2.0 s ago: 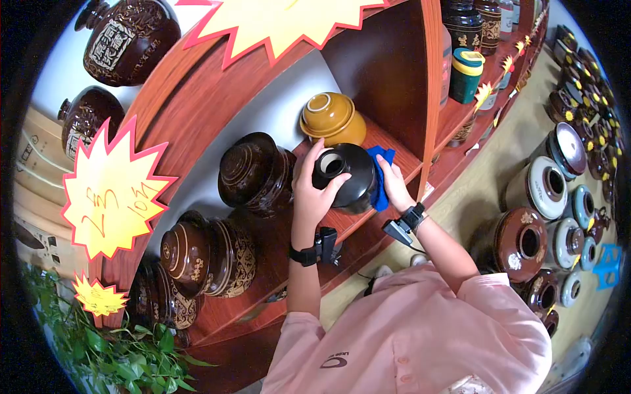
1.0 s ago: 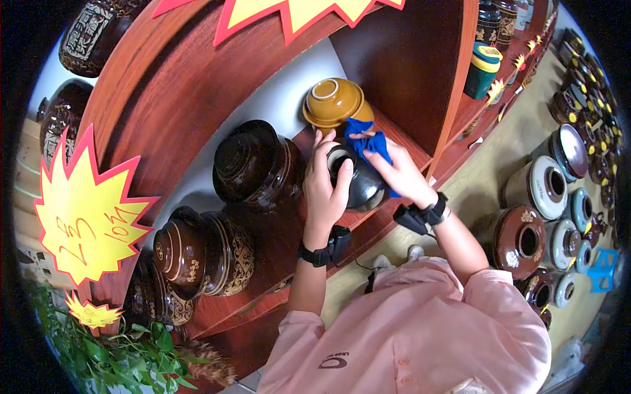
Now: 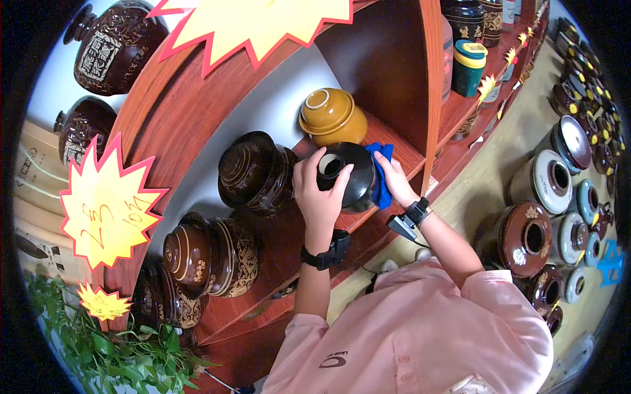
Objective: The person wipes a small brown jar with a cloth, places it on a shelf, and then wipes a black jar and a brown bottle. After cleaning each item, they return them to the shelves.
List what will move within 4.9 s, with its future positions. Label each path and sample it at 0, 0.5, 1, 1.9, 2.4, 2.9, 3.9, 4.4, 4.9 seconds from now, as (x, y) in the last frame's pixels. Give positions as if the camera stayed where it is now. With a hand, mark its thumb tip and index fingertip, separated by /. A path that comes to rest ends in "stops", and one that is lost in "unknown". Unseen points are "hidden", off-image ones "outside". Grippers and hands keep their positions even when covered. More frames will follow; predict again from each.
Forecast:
blue cloth: (382, 174) (382, 171) (359, 160) (379, 172) (378, 171) (379, 170) (358, 162) (379, 175) (384, 167)
left hand: (348, 167)/(322, 150) (334, 171)/(316, 144) (339, 162)/(327, 147) (345, 166)/(316, 146) (343, 172)/(320, 142) (345, 164)/(306, 144) (335, 163)/(320, 143) (339, 162)/(324, 143) (343, 163)/(320, 142)
right hand: (377, 153)/(365, 158) (380, 151)/(367, 156) (357, 178)/(351, 156) (369, 152)/(361, 161) (370, 151)/(361, 160) (371, 151)/(361, 158) (355, 187)/(348, 156) (366, 144)/(353, 152) (375, 166)/(369, 157)

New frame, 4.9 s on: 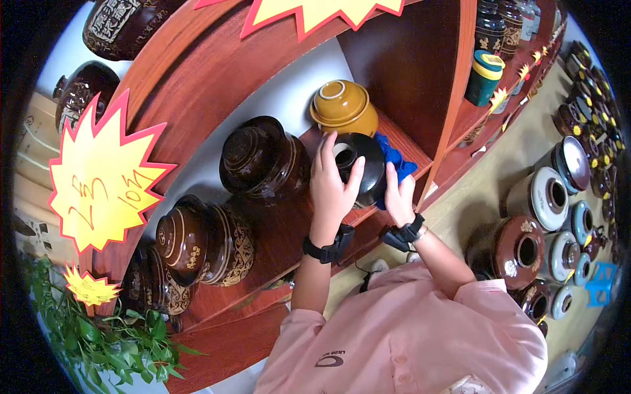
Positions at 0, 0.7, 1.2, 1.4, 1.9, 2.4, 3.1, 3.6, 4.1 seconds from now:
black ceramic jar: (361, 169) (361, 169) (359, 172) (355, 183) (363, 190) (368, 190) (345, 196) (334, 204) (376, 194)
blue cloth: (394, 165) (389, 172) (390, 174) (390, 173) (413, 187) (419, 189) (403, 205) (390, 167) (361, 170)
left hand: (357, 157)/(335, 133) (363, 155)/(337, 133) (358, 158)/(336, 144) (344, 180)/(325, 160) (331, 199)/(306, 178) (348, 201)/(323, 187) (319, 205)/(293, 193) (309, 207)/(282, 195) (360, 193)/(332, 161)
right hand: (386, 163)/(380, 154) (385, 148)/(370, 151) (387, 155)/(374, 159) (391, 154)/(377, 158) (417, 164)/(396, 161) (425, 162)/(403, 162) (400, 174)/(382, 177) (384, 166)/(383, 131) (428, 212)/(399, 151)

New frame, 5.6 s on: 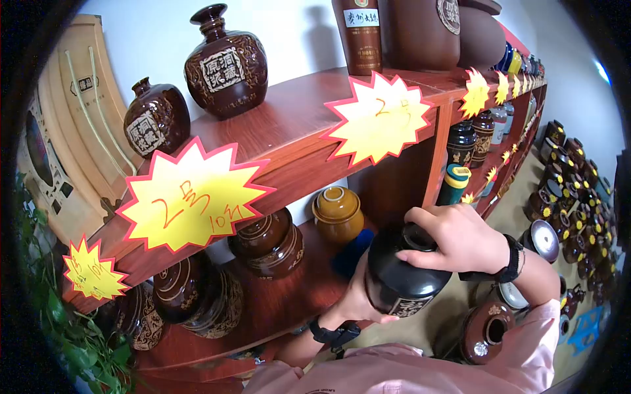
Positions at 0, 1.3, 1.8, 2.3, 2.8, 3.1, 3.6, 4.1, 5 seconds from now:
black ceramic jar: (406, 271) (321, 14) (306, 43) (310, 42) (307, 43) (307, 43) (307, 43) (307, 43) hidden
brown bottle with gold cap: (360, 34) (360, 34) (360, 34) (360, 34) (360, 34) (362, 29) (370, 28) (422, 16) (428, 270)
left hand: (397, 318)/(382, 241) (342, 282)/(346, 265) (326, 280)/(329, 264) (324, 276)/(328, 261) (335, 279)/(340, 265) (340, 283)/(346, 270) (341, 293)/(347, 281) (364, 298)/(372, 287) (350, 311)/(353, 290)
right hand: (409, 257)/(416, 221) outside outside outside outside outside outside outside (423, 261)/(445, 219)

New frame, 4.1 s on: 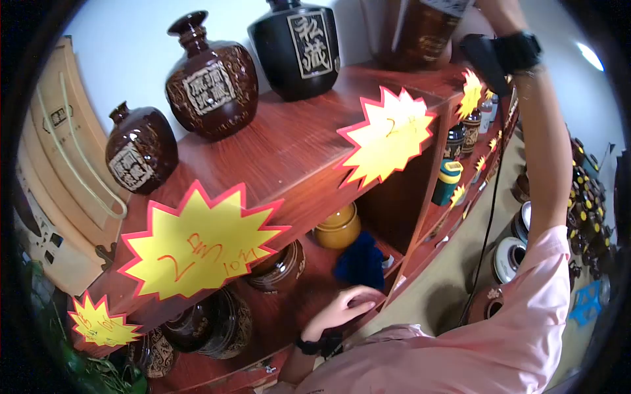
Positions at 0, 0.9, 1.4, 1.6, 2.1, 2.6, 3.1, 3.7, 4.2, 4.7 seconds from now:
blue cloth: (360, 262) (360, 262) (360, 262) (360, 262) (360, 262) (355, 255) (346, 237) (334, 255) (333, 253) (363, 238)
brown bottle with gold cap: (430, 25) (431, 272) (325, 282) (322, 281) (318, 275) (320, 271) (342, 256) (340, 265) (342, 267) (346, 257)
left hand: (373, 304)/(380, 293) (361, 318)/(361, 297) (315, 323)/(297, 304) (324, 312)/(296, 290) (340, 288)/(301, 266) (343, 279)/(309, 262) (367, 266)/(334, 241) (365, 267)/(334, 243) (371, 268)/(332, 240) (367, 266)/(337, 243)
right hand: outside (430, 268)/(449, 226) (314, 279)/(318, 248) (311, 279)/(313, 249) (336, 266)/(335, 234) (362, 265)/(361, 255) (354, 245)/(353, 223) (337, 255)/(331, 242) (334, 253)/(332, 241) (367, 229)/(361, 218)

